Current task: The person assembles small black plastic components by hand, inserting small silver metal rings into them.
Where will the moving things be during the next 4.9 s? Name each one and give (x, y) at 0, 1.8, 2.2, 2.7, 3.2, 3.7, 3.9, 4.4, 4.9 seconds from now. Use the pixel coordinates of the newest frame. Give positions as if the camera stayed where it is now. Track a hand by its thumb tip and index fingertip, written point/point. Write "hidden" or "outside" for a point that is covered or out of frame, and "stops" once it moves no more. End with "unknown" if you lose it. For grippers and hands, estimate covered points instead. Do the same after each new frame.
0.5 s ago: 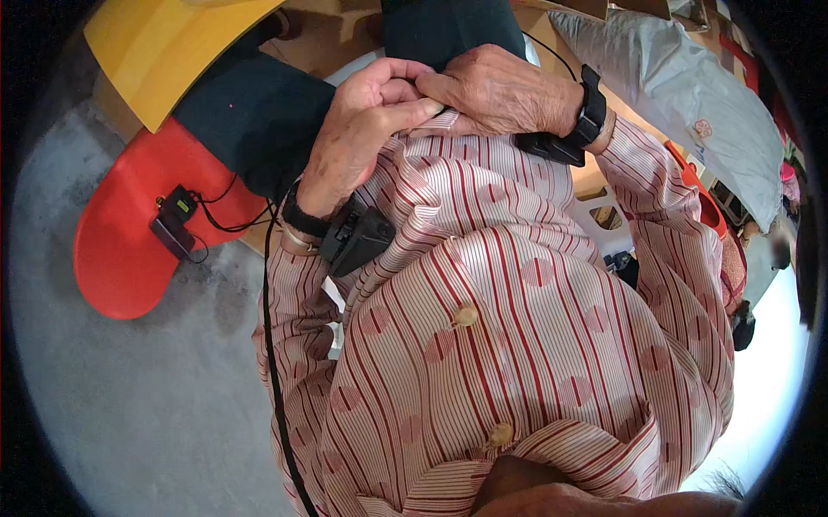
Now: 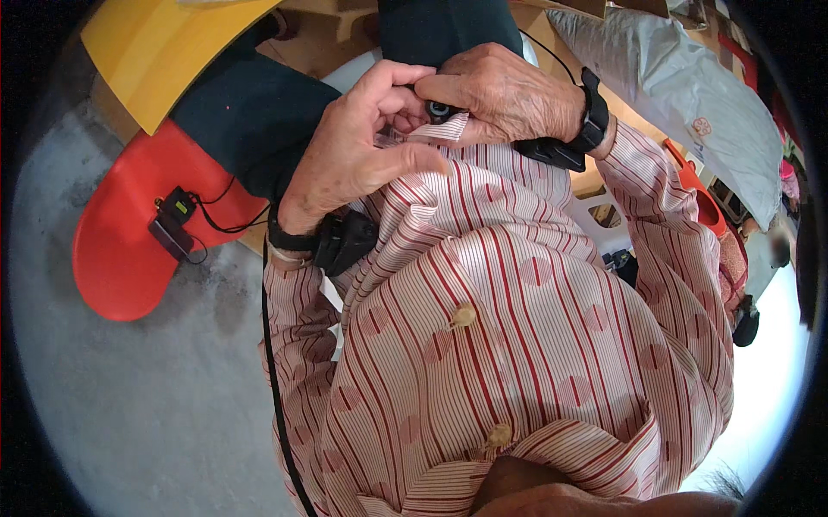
small black plastic component: (439, 110) (419, 90) (404, 81) (422, 83) (407, 83) (416, 87) (421, 86) (429, 82) (425, 72)
left hand: (441, 150)/(430, 85) (404, 93)/(416, 64) (402, 92)/(404, 69) (426, 102)/(408, 70) (421, 94)/(393, 75) (423, 94)/(402, 81) (429, 95)/(405, 83) (435, 97)/(415, 74) (430, 90)/(409, 63)
right hand: (438, 148)/(440, 102) (440, 119)/(449, 72) (443, 99)/(444, 48) (441, 78)/(453, 66) (443, 104)/(448, 81) (452, 102)/(456, 87) (448, 96)/(455, 79) (447, 99)/(458, 76) (460, 54)/(463, 49)

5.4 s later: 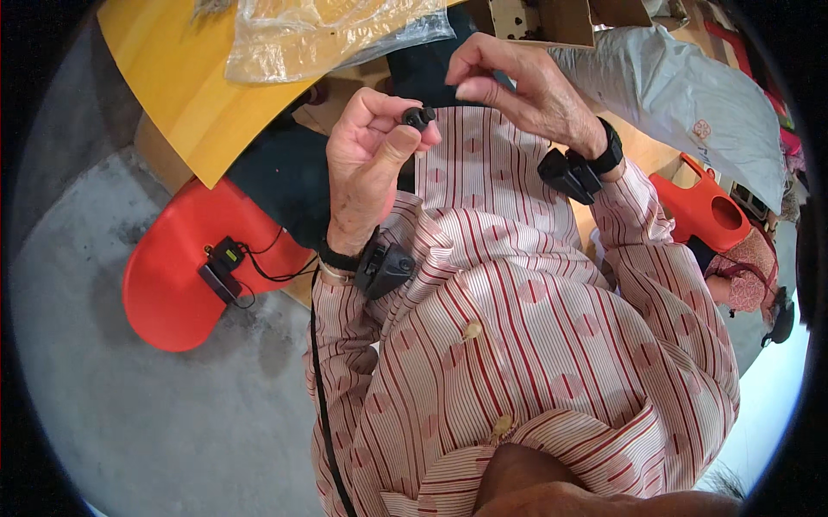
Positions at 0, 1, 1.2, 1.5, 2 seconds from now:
small black plastic component: (417, 119) (420, 57) (420, 54) (429, 61) (447, 73)
left hand: (417, 127)/(410, 111) (436, 72)/(397, 53) (435, 70)/(401, 49) (443, 72)/(412, 45) (431, 63)/(414, 38)
right hand: (457, 92)/(459, 73) (461, 66)/(456, 33) (446, 90)/(445, 35) (442, 92)/(443, 51) (443, 99)/(433, 50)

